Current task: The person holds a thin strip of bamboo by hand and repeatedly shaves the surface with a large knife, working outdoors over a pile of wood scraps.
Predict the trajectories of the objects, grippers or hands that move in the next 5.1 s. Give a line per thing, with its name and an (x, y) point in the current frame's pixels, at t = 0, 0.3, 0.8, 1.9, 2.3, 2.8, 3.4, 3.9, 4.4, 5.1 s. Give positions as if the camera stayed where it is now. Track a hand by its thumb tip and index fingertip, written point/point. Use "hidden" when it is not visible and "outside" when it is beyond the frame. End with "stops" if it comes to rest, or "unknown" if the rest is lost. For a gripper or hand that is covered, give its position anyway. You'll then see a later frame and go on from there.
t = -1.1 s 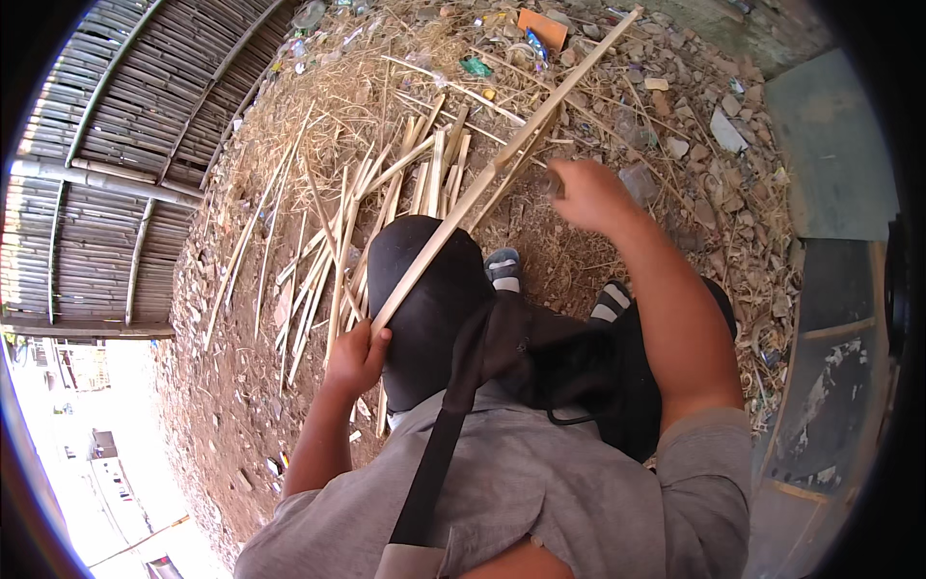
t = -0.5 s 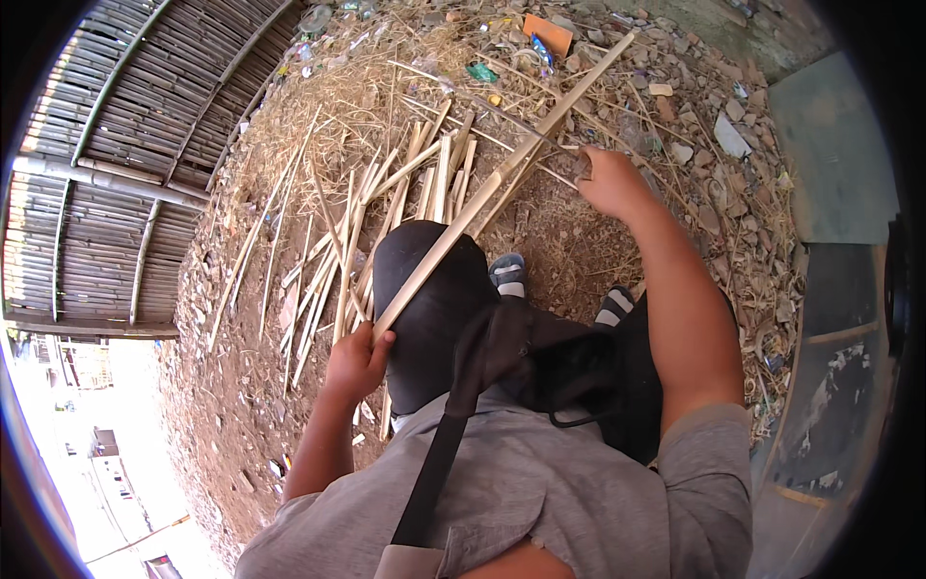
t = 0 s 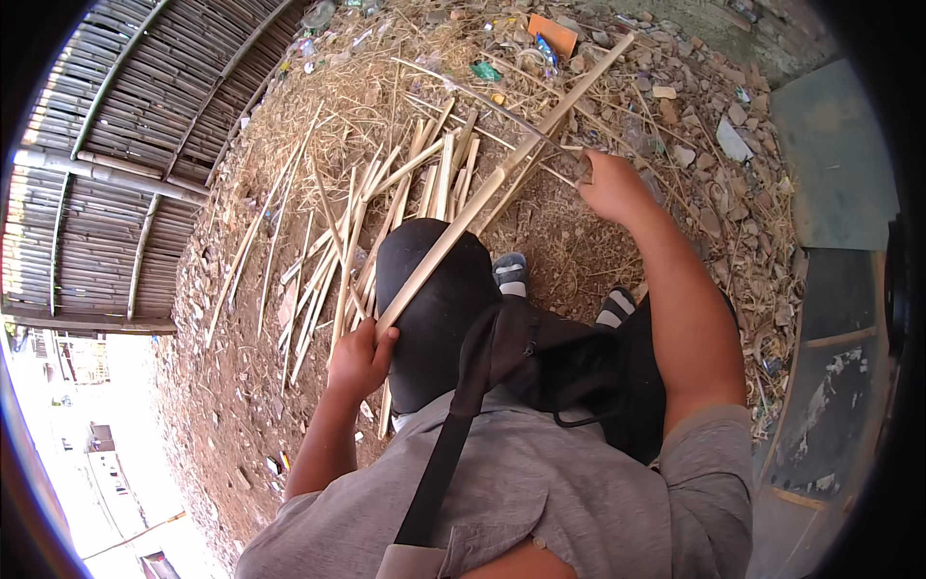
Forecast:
long thin bamboo strip: (499, 175) (497, 165) (491, 159) (495, 178) (497, 184) (500, 185) (524, 189) (507, 170) (520, 175) (518, 182)
large knife: (509, 114) (457, 208) (470, 183) (479, 201) (478, 212) (483, 197) (475, 212) (506, 142) (488, 201) (482, 210)
left hand: (394, 331)/(374, 343) (393, 332)/(374, 342) (392, 332)/(374, 345) (413, 356)/(381, 351) (409, 354)/(383, 349) (384, 340)/(375, 347) (385, 337)/(374, 344) (388, 327)/(376, 345) stops
right hand: (576, 191)/(577, 170) (548, 224)/(545, 199) (556, 209)/(560, 185) (561, 231)/(569, 211) (556, 235)/(564, 217) (567, 214)/(567, 194) (559, 229)/(555, 209) (575, 195)/(577, 178) (574, 227)/(571, 211) (557, 235)/(558, 205)

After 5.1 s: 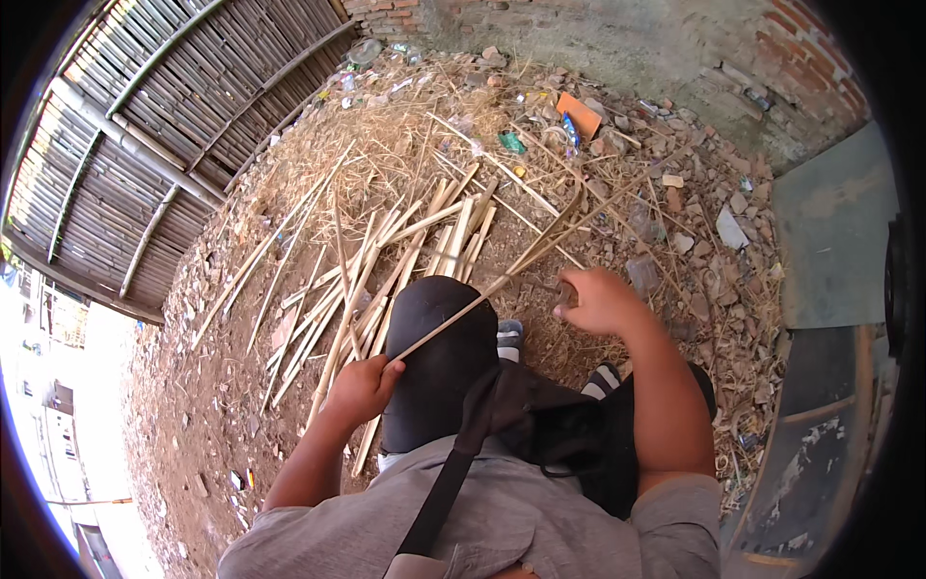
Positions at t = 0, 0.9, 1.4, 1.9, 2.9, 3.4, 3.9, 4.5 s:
long thin bamboo strip: (535, 256) (533, 261) (525, 252) (523, 246) (519, 243) (533, 253) (528, 250) (524, 248)
large knife: (499, 276) (507, 269) (520, 242) (547, 204) (534, 224) (539, 249) (545, 227) (488, 274)
left hand: (400, 366)/(385, 379) (399, 365)/(380, 377) (399, 357)/(381, 370) (398, 355)/(380, 371) (392, 362)/(376, 379) (391, 377)/(382, 397) (395, 385)/(375, 395) (392, 384)/(388, 403)
right hand: (563, 309)/(567, 282) (577, 300)/(575, 276) (573, 294)/(571, 277) (593, 267)/(593, 252) (584, 288)/(585, 262) (596, 293)/(600, 268) (600, 274)/(609, 256) (561, 302)/(561, 274)

